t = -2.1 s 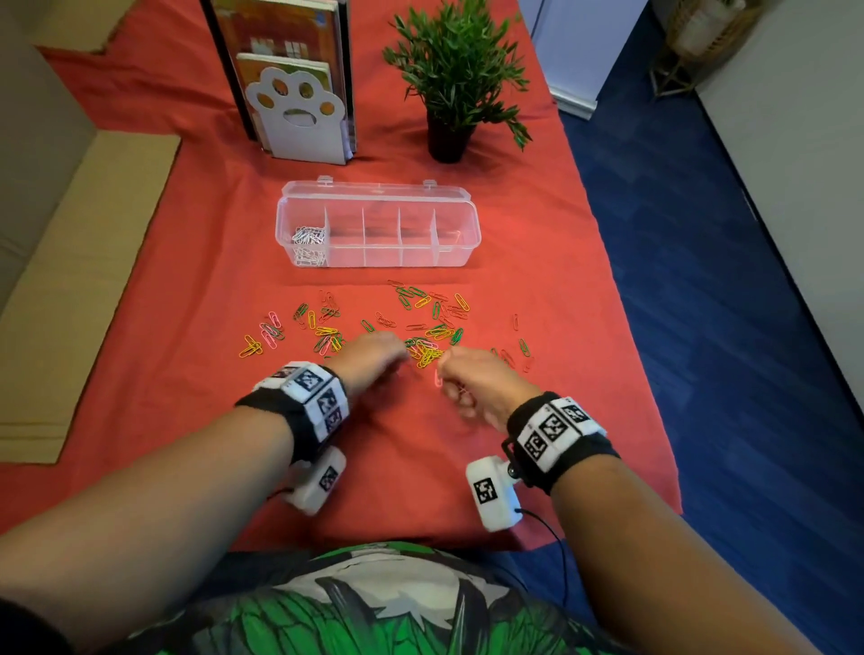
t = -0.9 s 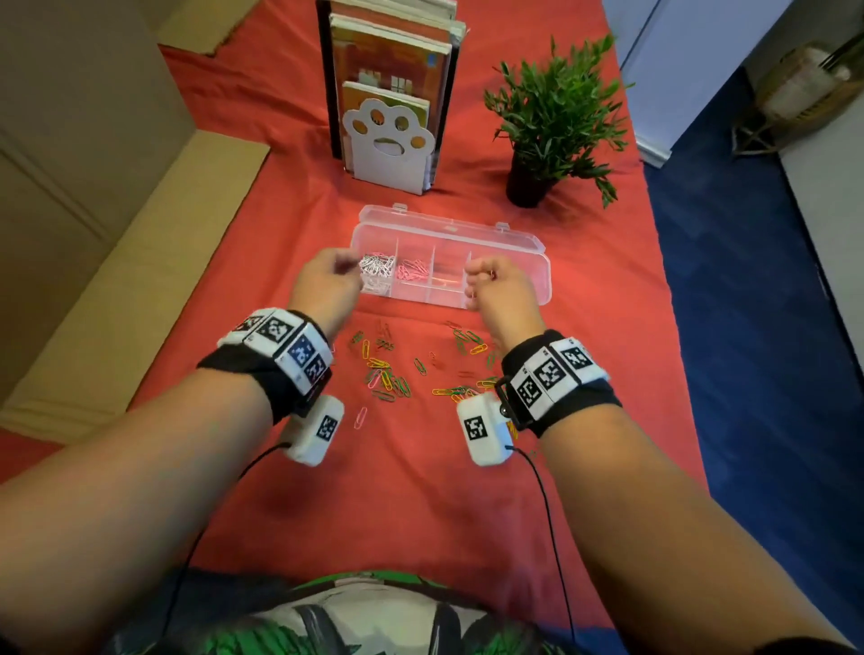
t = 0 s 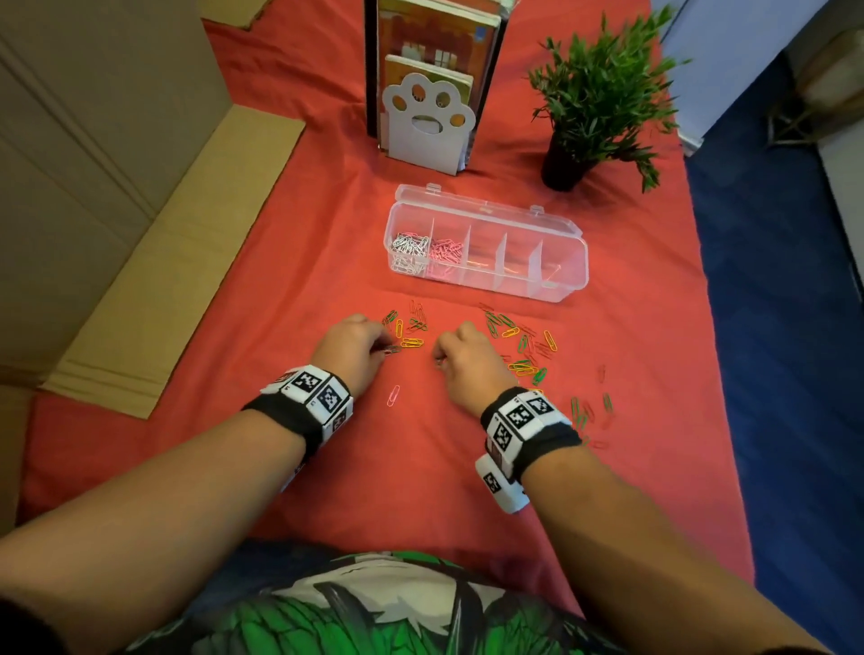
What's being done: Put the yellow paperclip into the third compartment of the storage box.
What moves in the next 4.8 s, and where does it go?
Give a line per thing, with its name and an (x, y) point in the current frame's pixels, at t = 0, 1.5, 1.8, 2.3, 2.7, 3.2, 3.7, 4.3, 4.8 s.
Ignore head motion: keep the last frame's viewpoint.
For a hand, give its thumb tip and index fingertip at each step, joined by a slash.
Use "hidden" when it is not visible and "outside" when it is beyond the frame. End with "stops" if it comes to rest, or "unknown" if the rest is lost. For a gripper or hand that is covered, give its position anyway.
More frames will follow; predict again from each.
small bunch of pink paperclips: hidden hidden hidden hidden (531, 374) (511, 367) hidden hidden hidden
left hand: (382, 353)/(392, 337) (390, 342)/(406, 345) (405, 330)/(408, 341) (403, 362)/(398, 369) (405, 361)/(391, 359) (408, 353)/(408, 353) (411, 399)/(386, 393) (419, 380)/(408, 390) (487, 366)/(487, 371)
right hand: (446, 364)/(436, 359) (498, 362)/(481, 349) (554, 356)/(549, 351) (507, 382)/(509, 387) (533, 372)/(521, 359) (530, 377)/(518, 358) (535, 384)/(517, 356) (552, 370)/(531, 357) (524, 392)/(520, 390)

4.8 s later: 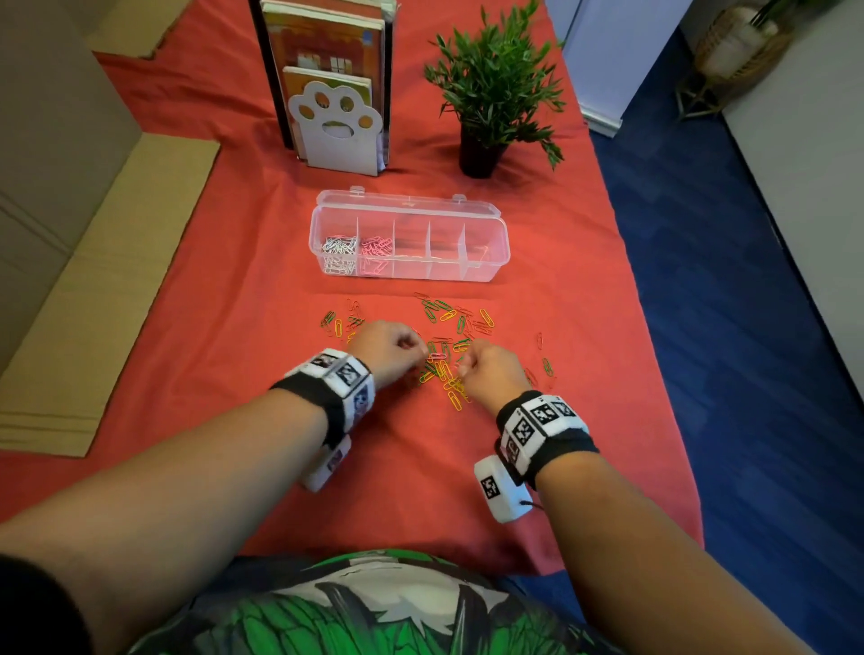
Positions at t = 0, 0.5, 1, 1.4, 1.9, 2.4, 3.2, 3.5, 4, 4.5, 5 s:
bunch of pink paperclips: hidden hidden (365, 262) (374, 245) hidden hidden hidden hidden hidden hidden hidden
small bunch of pink paperclips: hidden (488, 345) (458, 328) hidden hidden hidden hidden hidden hidden hidden hidden
left hand: (425, 348)/(426, 353) (429, 334)/(429, 346) (359, 240)/(380, 241) (342, 254)/(346, 242) (303, 358)/(312, 348) (320, 370)/(331, 360) (297, 371)/(299, 367) (357, 369)/(374, 357) (384, 368)/(395, 355) (405, 386)/(402, 375) (394, 354)/(407, 349)
right hand: (466, 368)/(462, 367) (487, 327)/(474, 325) (468, 331)/(453, 314) (479, 291)/(459, 283) (395, 239)/(375, 224) (433, 366)/(431, 371) (454, 379)/(444, 361) (485, 364)/(474, 364) (472, 368)/(470, 368) (447, 367)/(455, 349) (467, 342)/(460, 347)

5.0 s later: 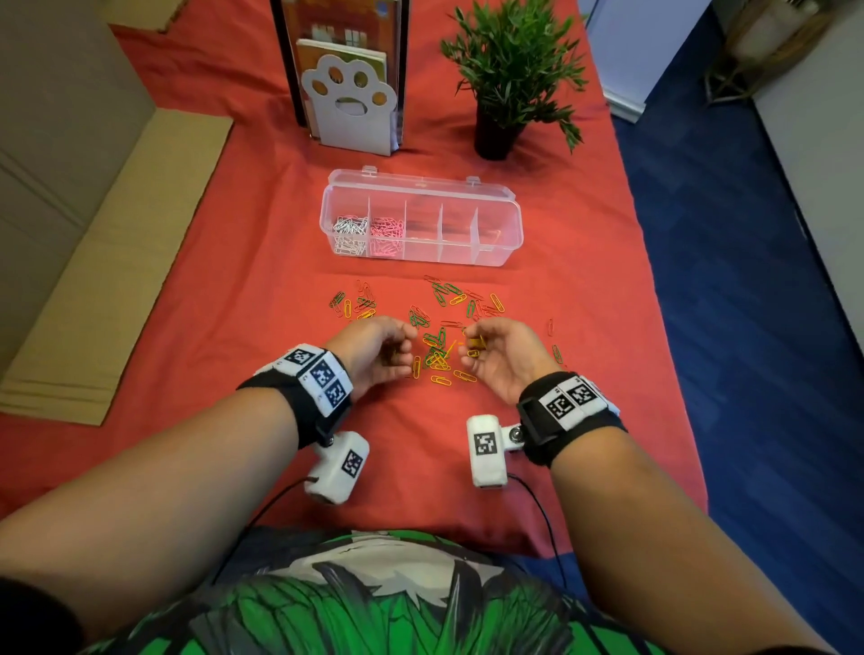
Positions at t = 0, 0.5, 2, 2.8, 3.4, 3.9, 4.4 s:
bunch of yellow paperclips: (474, 348) hidden (480, 340) (471, 349) (464, 356) (473, 362) (482, 369)
left hand: (403, 336)/(416, 331) (420, 361)/(410, 355) (360, 304)/(368, 315) (364, 323)/(367, 327) (365, 325)/(364, 326) (349, 310)/(374, 308) (419, 347)/(433, 327)
right hand: (477, 326)/(469, 330) (460, 370)/(468, 366) (476, 323)/(468, 317) (455, 352)/(453, 355) (456, 335)/(452, 331) (441, 358)/(450, 343) (464, 352)/(465, 345)

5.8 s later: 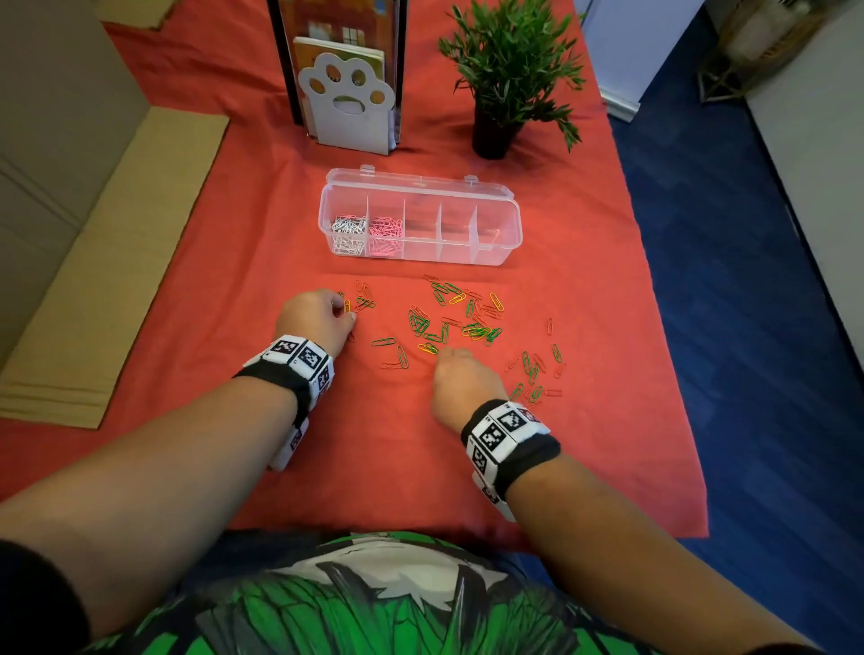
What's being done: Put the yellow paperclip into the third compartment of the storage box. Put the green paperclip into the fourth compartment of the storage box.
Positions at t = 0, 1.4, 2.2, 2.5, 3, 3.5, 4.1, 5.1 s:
bunch of yellow paperclips: hidden (410, 213) (422, 233) stops
left hand: (350, 307)/(338, 299) (425, 168)/(430, 179) (373, 256)/(379, 228) (421, 185)/(422, 187) (437, 244)/(453, 230) (428, 353)/(438, 343) (418, 319)/(416, 315) (451, 327)/(445, 314)
right hand: (448, 380)/(445, 360) (476, 314)/(462, 299) (439, 207)/(424, 185) (489, 237)/(471, 217) (510, 306)/(502, 302) (503, 307)/(481, 300) (508, 310)/(502, 305) (483, 367)/(479, 360)

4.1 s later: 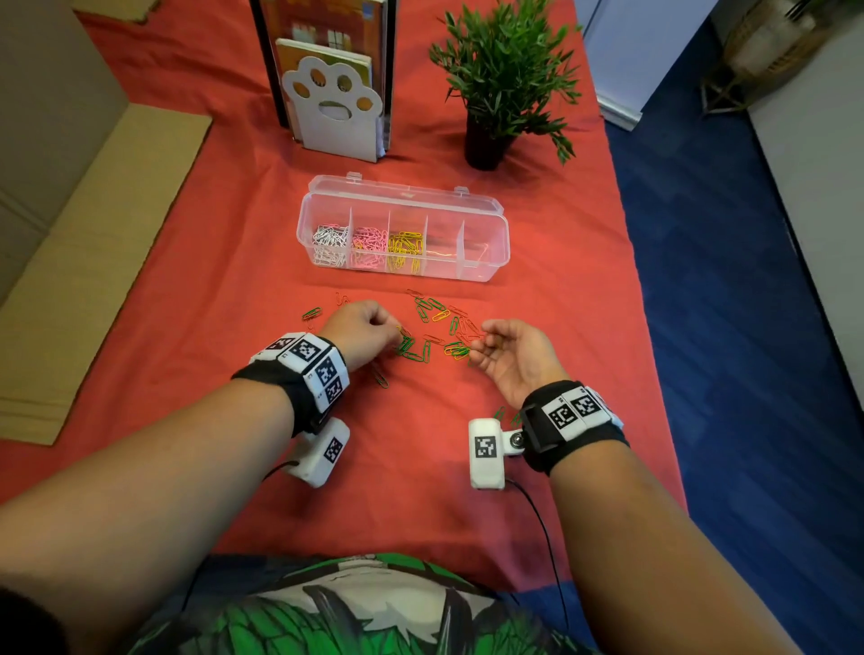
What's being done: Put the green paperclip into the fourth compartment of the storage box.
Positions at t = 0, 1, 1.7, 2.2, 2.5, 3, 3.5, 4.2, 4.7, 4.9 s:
small bunch of yellow paperclips: hidden hidden hidden (485, 329) (496, 326) (486, 287) (476, 248) hidden hidden hidden
left hand: (397, 337)/(395, 334) (432, 346)/(427, 332) (432, 344)/(424, 336) (427, 338)/(421, 335) (435, 352)/(431, 340) (425, 258)/(432, 254) (367, 215)/(390, 202) (294, 260)/(300, 221) (294, 249)/(308, 228) (295, 248)/(307, 230)
right hand: (491, 331)/(484, 327) (464, 388)/(460, 381) (470, 361)/(466, 350) (486, 338)/(475, 326) (501, 304)/(488, 304) (508, 313)/(493, 296) (480, 265)/(460, 239) (359, 239)/(353, 246) (356, 254)/(365, 268) (366, 239)/(353, 242)

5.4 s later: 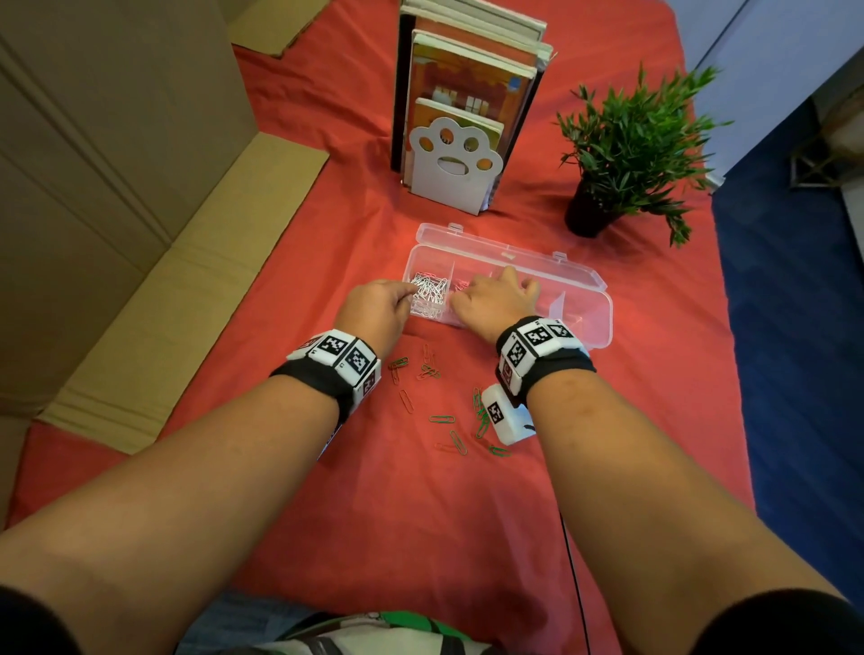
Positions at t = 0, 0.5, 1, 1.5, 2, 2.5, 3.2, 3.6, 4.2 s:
yellow paperclip: hidden (470, 298) (481, 288) (493, 278) (512, 281) (527, 291) hidden hidden hidden
right hand: (461, 293)/(460, 316) (502, 286)/(483, 282) (463, 297)/(466, 317) (500, 287)/(497, 272) (513, 286)/(509, 286) (532, 293)/(523, 290) (511, 325)/(509, 333) (510, 339)/(498, 341) (496, 340)/(501, 332)

